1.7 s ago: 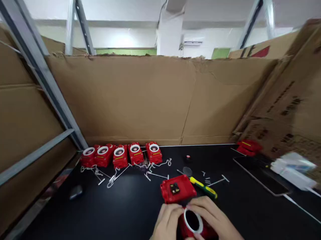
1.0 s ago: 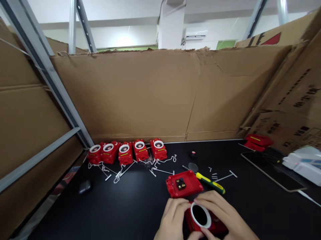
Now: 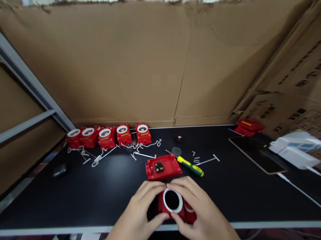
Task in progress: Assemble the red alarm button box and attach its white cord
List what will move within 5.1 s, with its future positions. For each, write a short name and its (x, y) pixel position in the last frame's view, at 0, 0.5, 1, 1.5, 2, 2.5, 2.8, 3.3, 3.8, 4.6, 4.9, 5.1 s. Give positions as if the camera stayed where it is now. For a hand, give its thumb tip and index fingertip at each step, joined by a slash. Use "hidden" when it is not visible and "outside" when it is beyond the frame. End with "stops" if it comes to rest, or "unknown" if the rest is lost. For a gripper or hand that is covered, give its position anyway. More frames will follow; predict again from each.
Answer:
red alarm box lid: (178, 205) (178, 199) (179, 198) stops
right hand: (178, 208)/(168, 190) (176, 210)/(174, 185) (176, 207)/(173, 185) (177, 206)/(173, 184) (177, 208)/(173, 185) (176, 208)/(173, 186) (176, 209)/(173, 185) (176, 210)/(173, 185) (175, 208)/(174, 185) stops

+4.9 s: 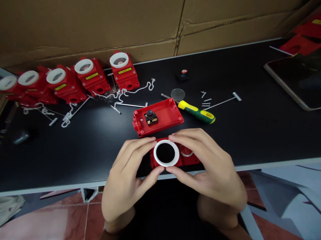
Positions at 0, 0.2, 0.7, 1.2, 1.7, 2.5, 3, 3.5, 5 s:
right hand: (167, 165)/(169, 139) (166, 165)/(170, 140) (164, 167)/(169, 142) (172, 164)/(166, 142) (165, 168)/(167, 139) (166, 166)/(167, 139) (169, 166)/(165, 143) (164, 168)/(168, 143) (171, 173)/(163, 145)

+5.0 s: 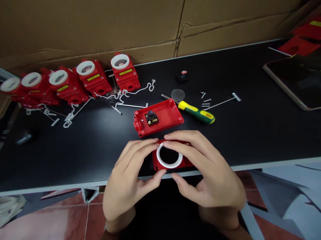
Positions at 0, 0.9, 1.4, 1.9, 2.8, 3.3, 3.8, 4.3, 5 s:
white plastic ring: (170, 155) (168, 153) (166, 155) (159, 151) stops
red alarm box lid: (177, 155) (176, 154) (172, 157) (166, 153) (169, 150) stops
left hand: (163, 166)/(160, 148) (163, 165)/(160, 147) (160, 164)/(158, 150) (155, 164)/(149, 152) (157, 163)/(151, 149) stops
right hand: (171, 172)/(163, 145) (170, 165)/(171, 154) (166, 173)/(161, 150) (164, 166)/(153, 154) (166, 167)/(156, 148) (169, 168)/(156, 147) (165, 167)/(154, 147) (174, 158)/(152, 151) (157, 166)/(150, 138)

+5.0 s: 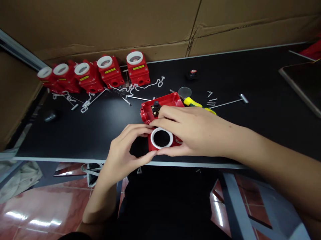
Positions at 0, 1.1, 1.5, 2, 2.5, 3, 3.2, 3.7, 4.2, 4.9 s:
right hand: (157, 151)/(153, 127) (163, 154)/(157, 130) (164, 147)/(159, 132) (166, 147)/(156, 129) (162, 146)/(161, 130) (173, 140)/(159, 131) (173, 140)/(162, 133) (162, 146)/(171, 127) (176, 139)/(163, 132) (171, 143)/(168, 125)

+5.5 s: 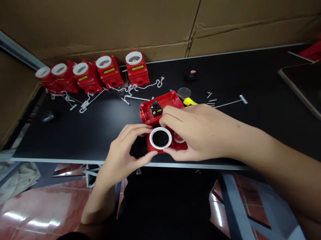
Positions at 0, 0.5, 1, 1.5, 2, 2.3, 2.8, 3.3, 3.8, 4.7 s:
right hand: (165, 144)/(168, 129) (168, 145)/(159, 129) (159, 148)/(167, 127) (173, 143)/(159, 133) (159, 151)/(167, 126) (173, 144)/(158, 134) (160, 148)/(168, 127) (171, 142)/(160, 132) (159, 148)/(167, 126) (162, 146)/(156, 128)

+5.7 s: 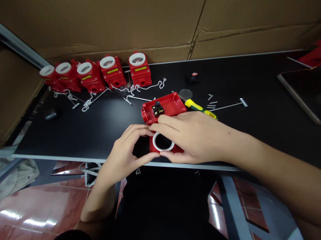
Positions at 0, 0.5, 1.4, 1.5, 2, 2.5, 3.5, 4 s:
white plastic ring: (164, 141) (163, 141) (162, 142) (162, 142) (162, 142) (162, 142) (156, 138) (157, 144)
red alarm box lid: (171, 143) (170, 143) (169, 144) (169, 144) (169, 144) (168, 144) (163, 140) (166, 145)
right hand: (160, 150)/(157, 132) (165, 150)/(154, 130) (160, 153)/(154, 126) (159, 153)/(154, 126) (164, 152)/(154, 130) (166, 149)/(151, 127) (157, 147)/(149, 124) (214, 70)/(208, 54)

